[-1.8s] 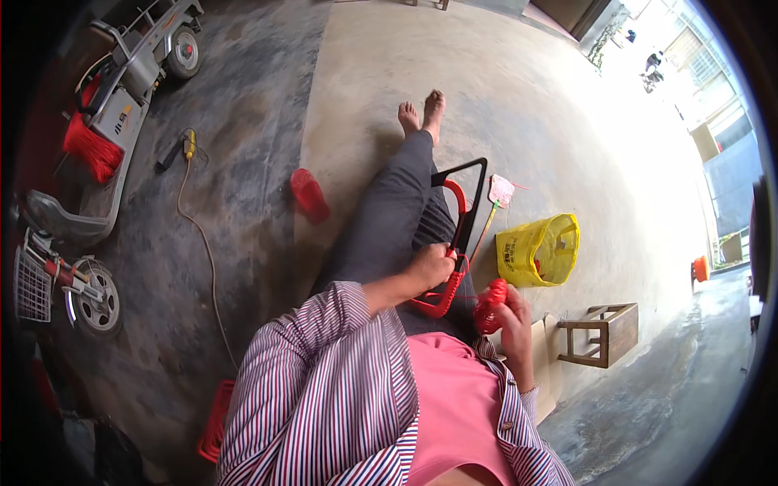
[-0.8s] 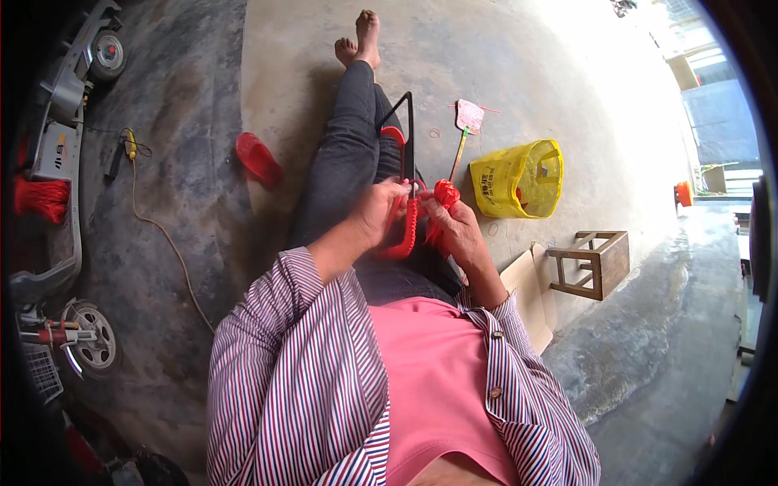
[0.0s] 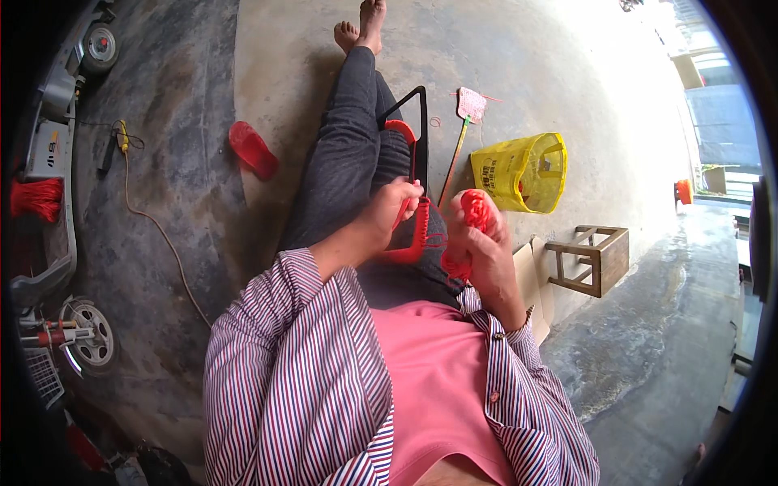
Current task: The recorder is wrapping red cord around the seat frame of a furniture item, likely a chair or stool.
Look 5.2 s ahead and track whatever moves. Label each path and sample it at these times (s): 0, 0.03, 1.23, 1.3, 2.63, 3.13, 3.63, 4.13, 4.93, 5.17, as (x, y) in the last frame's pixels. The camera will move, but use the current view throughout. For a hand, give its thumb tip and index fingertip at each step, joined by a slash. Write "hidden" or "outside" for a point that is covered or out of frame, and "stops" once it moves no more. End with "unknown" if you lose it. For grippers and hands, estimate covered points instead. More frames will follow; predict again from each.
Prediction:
black metal frame partly wrapped in red cord: (407, 173) (407, 173) (409, 166) (409, 166) (404, 170) (417, 159) (413, 152) (407, 150) (405, 149) (413, 151)
bundle of red cord: (468, 231) (465, 233) (408, 197) (418, 206) (428, 200) (445, 212) (475, 211) (462, 217) (402, 187) (409, 183)
left hand: (415, 195)/(425, 189) (416, 196)/(427, 189) (397, 169)/(391, 179) (413, 178)/(410, 191) (404, 188)/(414, 200) (426, 179)/(419, 195) (401, 174)/(397, 168) (413, 204)/(409, 208) (395, 186)/(403, 170) (407, 182)/(408, 165)
right hand: (462, 219)/(462, 211) (463, 225)/(463, 214) (435, 207)/(442, 180) (424, 218)/(433, 185) (419, 190)/(413, 198) (432, 203)/(424, 206) (496, 195)/(469, 191) (487, 198)/(459, 212) (419, 190)/(418, 175) (425, 196)/(425, 191)

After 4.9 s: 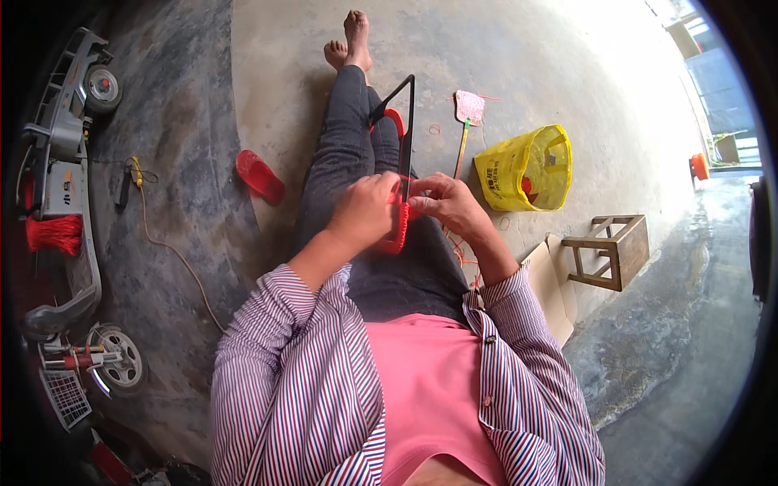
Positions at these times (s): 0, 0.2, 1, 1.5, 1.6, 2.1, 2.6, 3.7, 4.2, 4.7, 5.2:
bundle of red cord: (397, 200) (404, 195) (552, 339) (453, 214) (429, 211) (423, 191) (574, 262) (427, 193) (587, 227) (482, 217) (513, 247)
left hand: (390, 200)/(397, 184) (402, 195)/(400, 178) (410, 197)/(417, 186) (385, 181)/(385, 185) (391, 192)/(388, 202) (413, 172)/(408, 185) (402, 199)/(407, 181) (397, 200)/(398, 185) (408, 205)/(415, 194) (411, 197)/(416, 193) (429, 203)/(431, 179)
right hand: (414, 202)/(413, 187) (421, 207)/(423, 202) (644, 323)/(597, 288) (463, 217)/(457, 209) (436, 214)/(432, 205) (436, 200)/(435, 174) (601, 255)/(581, 250) (423, 204)/(424, 196) (595, 215)/(595, 200) (466, 222)/(467, 210) (515, 275)/(486, 242)

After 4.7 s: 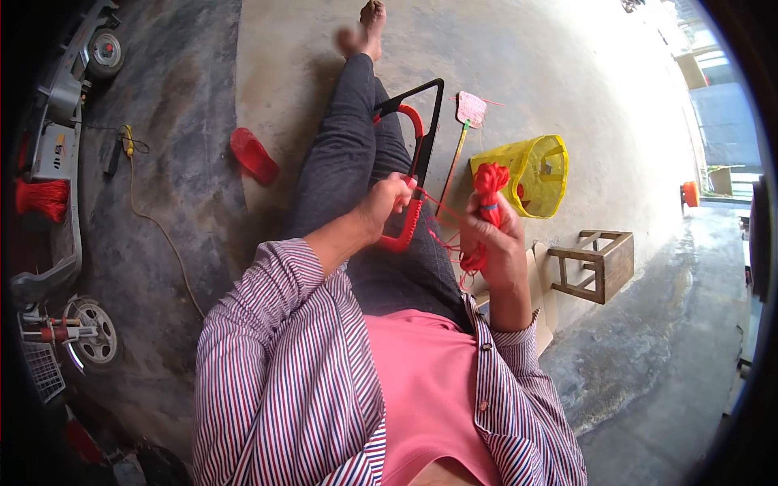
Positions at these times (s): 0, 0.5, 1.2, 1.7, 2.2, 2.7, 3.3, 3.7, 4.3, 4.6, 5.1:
bundle of red cord: (484, 215) (516, 246) (437, 193) (643, 320) (448, 255) (385, 195) (551, 232) (433, 208) (483, 208) (517, 222) (442, 195)
left hand: (409, 190)/(415, 187) (430, 196)/(434, 173) (420, 153)/(429, 173) (399, 191)/(407, 171) (450, 251)/(464, 238) (378, 192)/(387, 188) (391, 186)/(404, 171) (391, 190)/(404, 173) (406, 196)/(419, 177) (411, 194)/(424, 177) (391, 180)/(408, 173)
right hand: (467, 218)/(469, 207) (517, 273)/(489, 238) (445, 205)/(448, 172) (640, 328)/(644, 293) (418, 253)/(407, 261) (403, 196)/(401, 191) (558, 223)/(560, 212) (417, 202)/(420, 198) (467, 200)/(473, 195) (492, 216)/(499, 207) (431, 213)/(434, 186)

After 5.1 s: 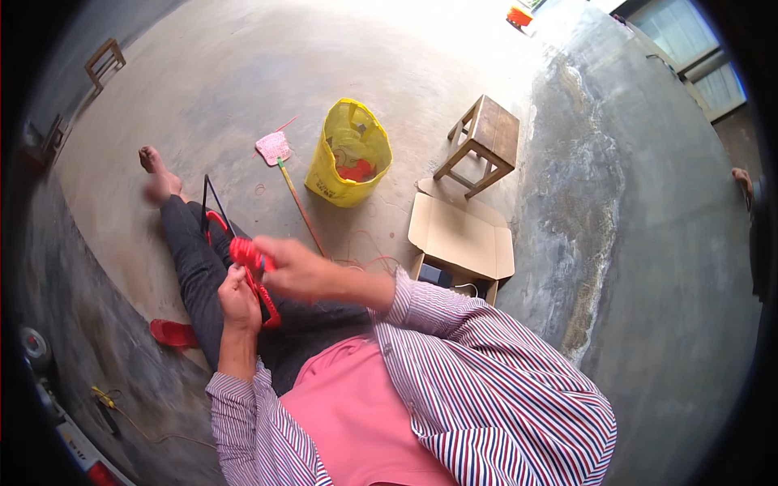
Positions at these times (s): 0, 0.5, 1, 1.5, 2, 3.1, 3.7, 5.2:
black metal frame partly wrapped in red cord: (235, 249) (214, 238) (225, 261) (235, 254) (236, 254) (238, 249) (243, 250) (230, 257)
bundle of red cord: (259, 260) (259, 264) (236, 289) (339, 184) (440, 194) (269, 268) (381, 160) (263, 294)
left hand: (243, 273)/(250, 256) (251, 285)/(226, 261) (227, 280)/(233, 286) (237, 262)/(239, 267) (253, 271)/(250, 260) (262, 268)/(249, 263) (262, 267)/(262, 252) (245, 284)/(250, 292)
right hand: (265, 279)/(249, 261) (271, 286)/(251, 274) (255, 292)/(247, 281) (331, 161)/(321, 176) (451, 170)/(426, 178) (270, 269)/(275, 268) (393, 118)/(377, 117) (272, 300)/(267, 282)

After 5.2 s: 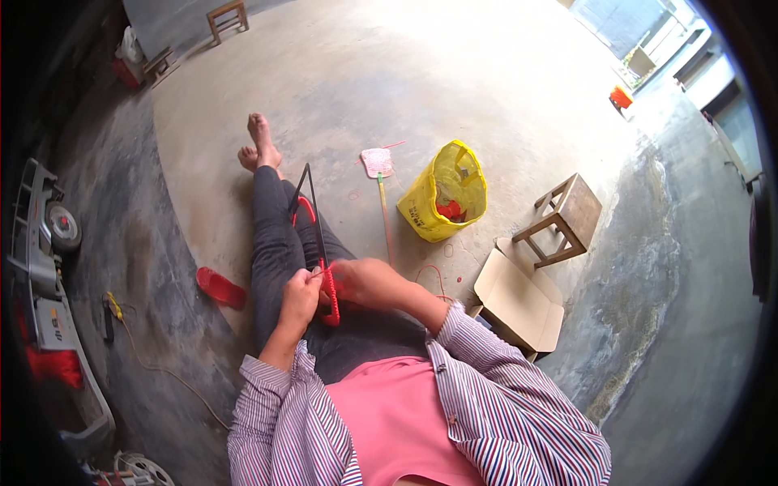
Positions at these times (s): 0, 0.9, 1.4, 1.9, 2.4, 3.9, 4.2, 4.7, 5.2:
bundle of red cord: (334, 288) (555, 209) (371, 242) (424, 267) (334, 287) (390, 260) (395, 257) (348, 272) (477, 191)
left hand: (319, 272)/(320, 281) (320, 251)/(313, 259) (312, 254)/(312, 261) (316, 255)/(321, 248) (336, 287)/(340, 269) (342, 268)/(346, 256) (333, 262)/(330, 247) (326, 263)/(325, 272) (319, 246)/(322, 245)
right hand: (341, 296)/(342, 278) (577, 189)/(565, 199) (356, 247)/(355, 253) (412, 269)/(412, 274) (359, 308)/(354, 322) (376, 266)/(378, 260) (399, 262)/(388, 253) (346, 283)/(343, 269) (488, 173)/(468, 167)

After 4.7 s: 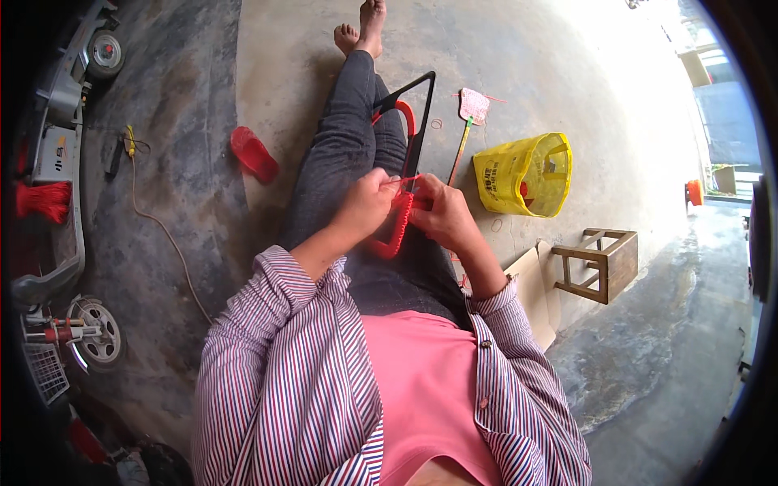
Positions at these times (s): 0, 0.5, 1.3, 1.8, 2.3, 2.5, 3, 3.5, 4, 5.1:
bundle of red cord: (416, 204) (591, 209) (445, 246) (407, 198) (585, 246) (516, 221) (440, 223) (420, 217) (400, 197) (472, 244)
left hand: (394, 183)/(387, 191) (404, 165)/(406, 165) (449, 245)/(456, 229) (392, 199)/(391, 190) (408, 190)/(418, 180) (410, 195)/(419, 184) (398, 186)/(405, 178) (371, 174)/(371, 178) (406, 181)/(396, 183) (451, 257)/(458, 227)
right hand: (408, 214)/(411, 199) (609, 200)/(597, 183) (458, 240)/(422, 240) (408, 211)/(407, 200) (602, 220)/(598, 218) (515, 198)/(514, 184) (432, 219)/(429, 203) (416, 219)/(411, 204) (401, 204)/(409, 180) (493, 238)/(465, 242)

